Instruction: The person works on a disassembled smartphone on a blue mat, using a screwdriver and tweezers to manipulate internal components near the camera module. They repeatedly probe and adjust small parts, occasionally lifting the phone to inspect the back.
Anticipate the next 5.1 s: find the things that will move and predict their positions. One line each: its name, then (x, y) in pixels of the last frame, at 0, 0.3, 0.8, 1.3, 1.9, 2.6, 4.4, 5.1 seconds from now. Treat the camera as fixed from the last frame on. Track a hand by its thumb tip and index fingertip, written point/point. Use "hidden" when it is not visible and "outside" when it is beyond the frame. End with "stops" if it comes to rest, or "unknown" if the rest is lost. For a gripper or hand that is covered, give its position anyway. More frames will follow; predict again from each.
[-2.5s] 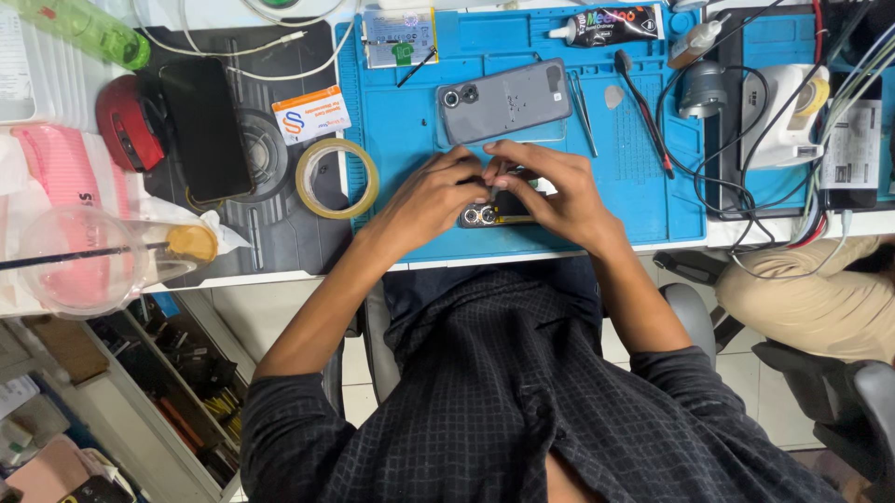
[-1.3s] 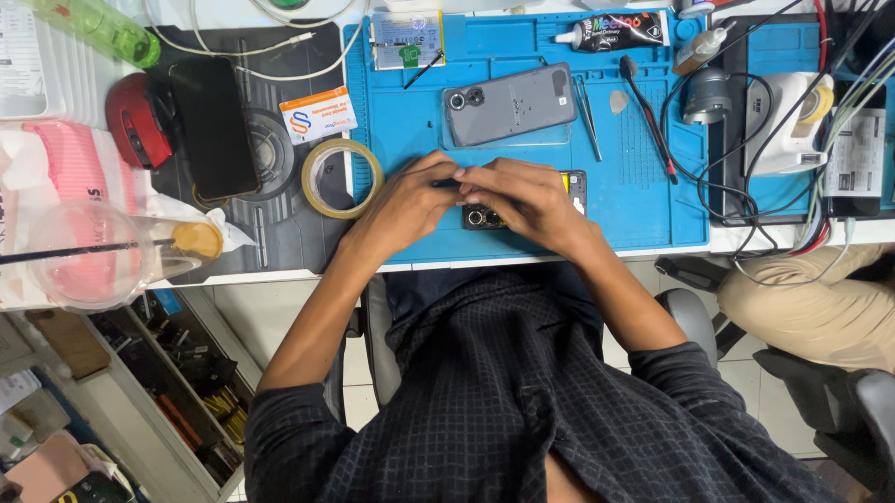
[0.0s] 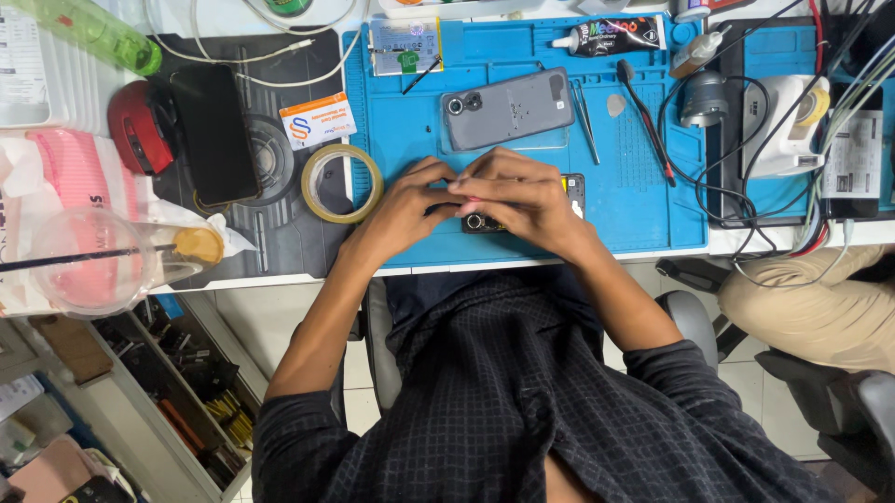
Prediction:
yellowish tape roll: (341, 184) (341, 184) (332, 182) (429, 144) (488, 156) hidden hidden hidden
silver screwdriver with red cap: (468, 207) (468, 203) (468, 204) (469, 202) (470, 200) (475, 210) (441, 112) (439, 110)
left hand: (462, 216)/(467, 201) (460, 218)/(466, 202) (411, 201)/(400, 174) (425, 187)/(444, 165) (482, 212)/(469, 196) (481, 221)/(484, 205) (444, 120)/(456, 105) (442, 116)/(452, 101)
right hand: (462, 213)/(451, 184) (462, 209)/(450, 179) (466, 207)/(447, 178) (474, 200)/(452, 187) (488, 202)/(459, 166) outside unknown

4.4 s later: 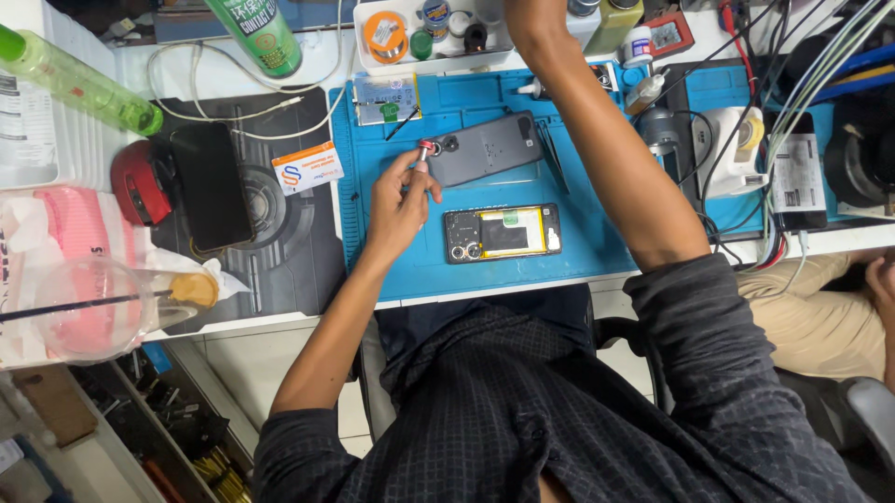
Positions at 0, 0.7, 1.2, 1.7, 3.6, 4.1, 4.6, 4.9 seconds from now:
silver screwdriver with red cap: (421, 159) (419, 158) (417, 157) (423, 159) (456, 181) (458, 179) (459, 181) (477, 178)
left hand: (424, 166)/(434, 153) (422, 163)/(431, 150) (421, 165)/(428, 149) (429, 166)/(431, 148) (453, 189)/(455, 161) (454, 188)/(456, 161) (458, 190)/(458, 156) (477, 194)/(464, 153)

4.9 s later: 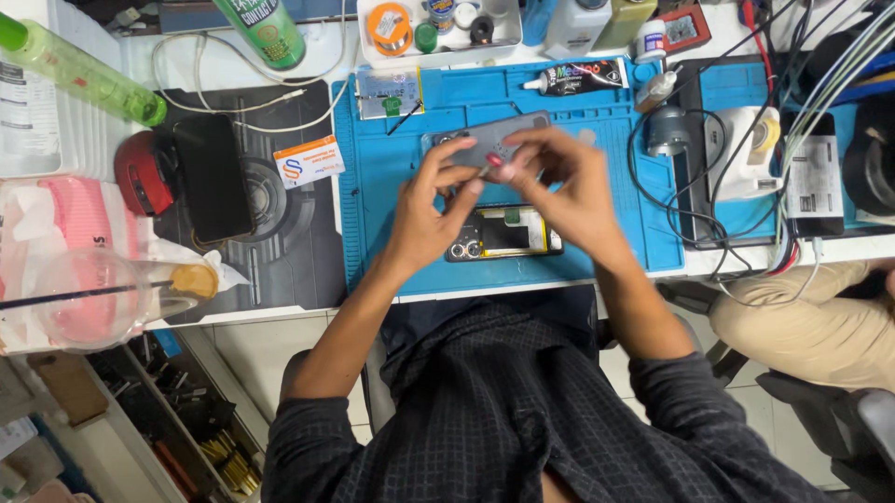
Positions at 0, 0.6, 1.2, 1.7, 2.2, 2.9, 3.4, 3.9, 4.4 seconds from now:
silver screwdriver with red cap: (484, 169) (594, 146) (544, 138) (537, 145) (543, 145) (544, 145) (531, 155) (529, 158) (526, 163)
opened smartphone with exposed battery: (505, 232) (505, 232) (526, 223) stops
left hand: (483, 185)/(472, 143) (463, 278)/(450, 204) (492, 260)/(477, 186) (464, 182)/(471, 161) (469, 181)/(472, 169) (480, 189)/(478, 166) (479, 180)/(482, 170) stops
right hand: (515, 163)/(520, 145) (623, 124)/(623, 109) (544, 140)/(560, 110) (536, 146)/(549, 118) (538, 145)/(553, 118) (539, 147)/(557, 117) (537, 151)/(555, 129) (544, 155)/(556, 133) (538, 160)/(549, 141)

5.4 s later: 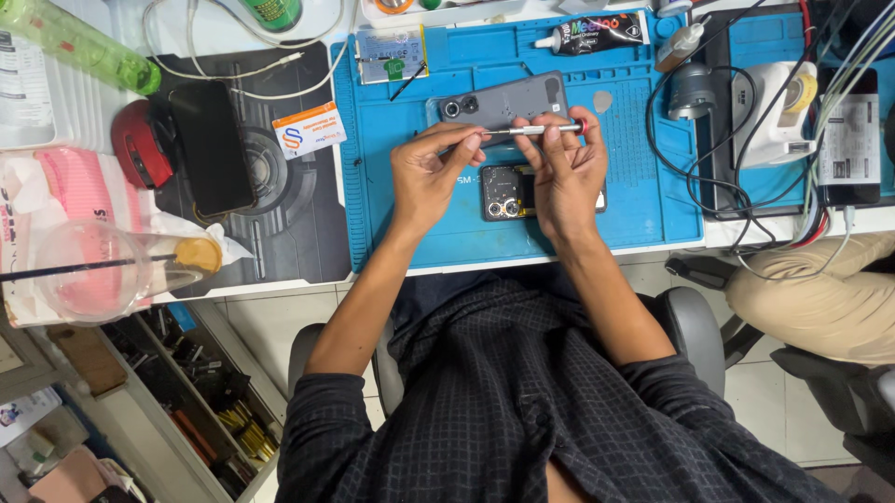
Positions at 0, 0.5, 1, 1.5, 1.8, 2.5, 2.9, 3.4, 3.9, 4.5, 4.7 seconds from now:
silver screwdriver with red cap: (537, 130) (538, 133) (555, 138) (562, 135) (548, 130) (542, 127) (581, 121) (541, 171) (549, 183) (538, 184) (531, 189)
left hand: (475, 140)/(483, 126) (477, 140)/(482, 131) (476, 144)/(480, 139) (486, 150)/(489, 144) (490, 157)/(488, 150) (488, 159)/(483, 151) (490, 160)/(483, 152) (495, 176)/(489, 167) (496, 188)/(492, 178) stops
right hand: (553, 129)/(567, 107) (554, 132)/(570, 110) (565, 137)/(596, 115) (559, 134)/(596, 96) (535, 132)/(577, 75) (535, 126)/(576, 84) (573, 120)/(636, 79) (533, 175)/(562, 134) (539, 183)/(566, 144) (524, 189)/(546, 152) (526, 195)/(534, 161)

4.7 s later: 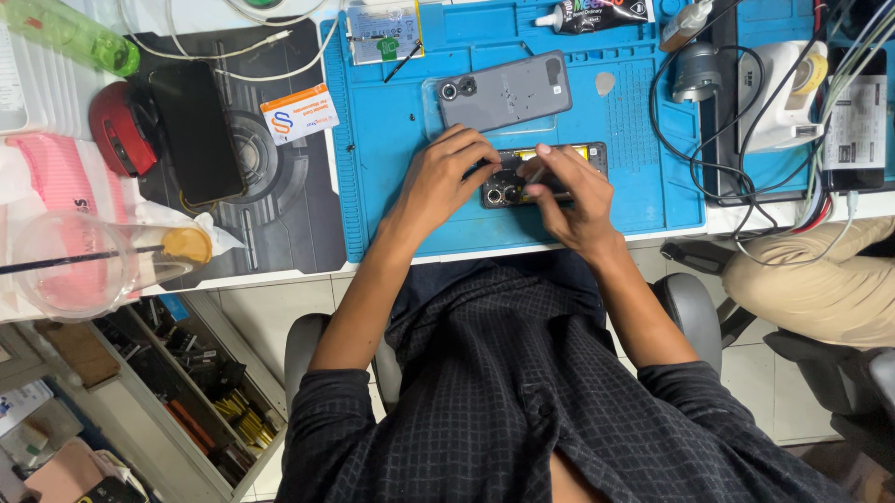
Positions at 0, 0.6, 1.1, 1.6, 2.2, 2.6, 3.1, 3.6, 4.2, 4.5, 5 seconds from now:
silver screwdriver with red cap: (534, 173) (520, 184) (542, 170) (542, 172) (525, 183) (519, 183) (521, 193) (522, 176) (517, 177) (524, 170) (534, 190)
right hand: (528, 179)/(539, 145) (516, 193)/(517, 176) (547, 171)/(550, 151) (547, 172)/(553, 155) (539, 190)/(533, 172) (525, 199)/(526, 180) (520, 205)/(522, 183) (524, 201)/(526, 181) (521, 203)/(521, 182) (529, 200)/(530, 179) (528, 204)/(532, 182)

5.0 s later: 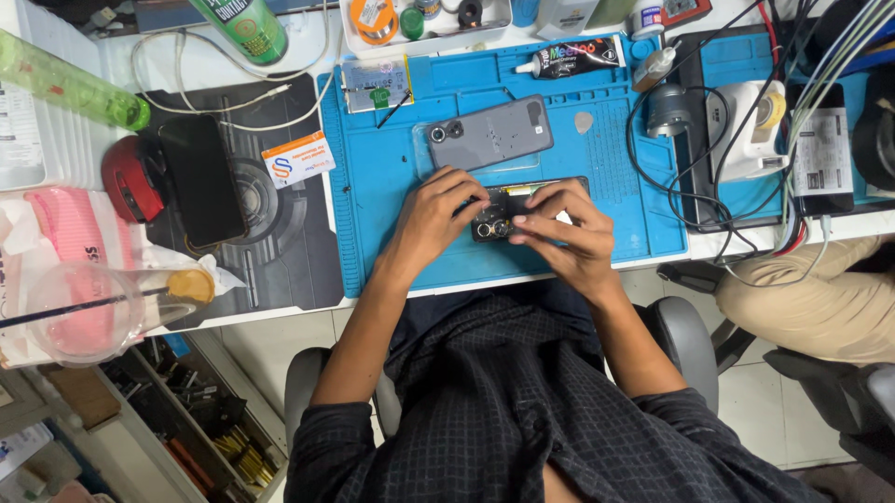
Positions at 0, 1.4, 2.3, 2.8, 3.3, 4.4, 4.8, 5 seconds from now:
silver screwdriver with red cap: (517, 224) (509, 205) (517, 202) (517, 231) (521, 228) (518, 216) (507, 212) (511, 210)
left hand: (486, 206)/(481, 199) (485, 207)/(481, 198) (483, 207)/(480, 199) (482, 206)/(479, 198) (481, 206)/(476, 198) (481, 206)/(476, 199) (471, 198)/(469, 194) (462, 206)/(462, 200)
right hand: (513, 236)/(515, 216) (512, 226)/(515, 203) (517, 224)/(522, 206) (507, 230)/(518, 208) (508, 230)/(523, 206) (519, 216)/(512, 193) (510, 217)/(510, 188) (514, 211)/(515, 179)

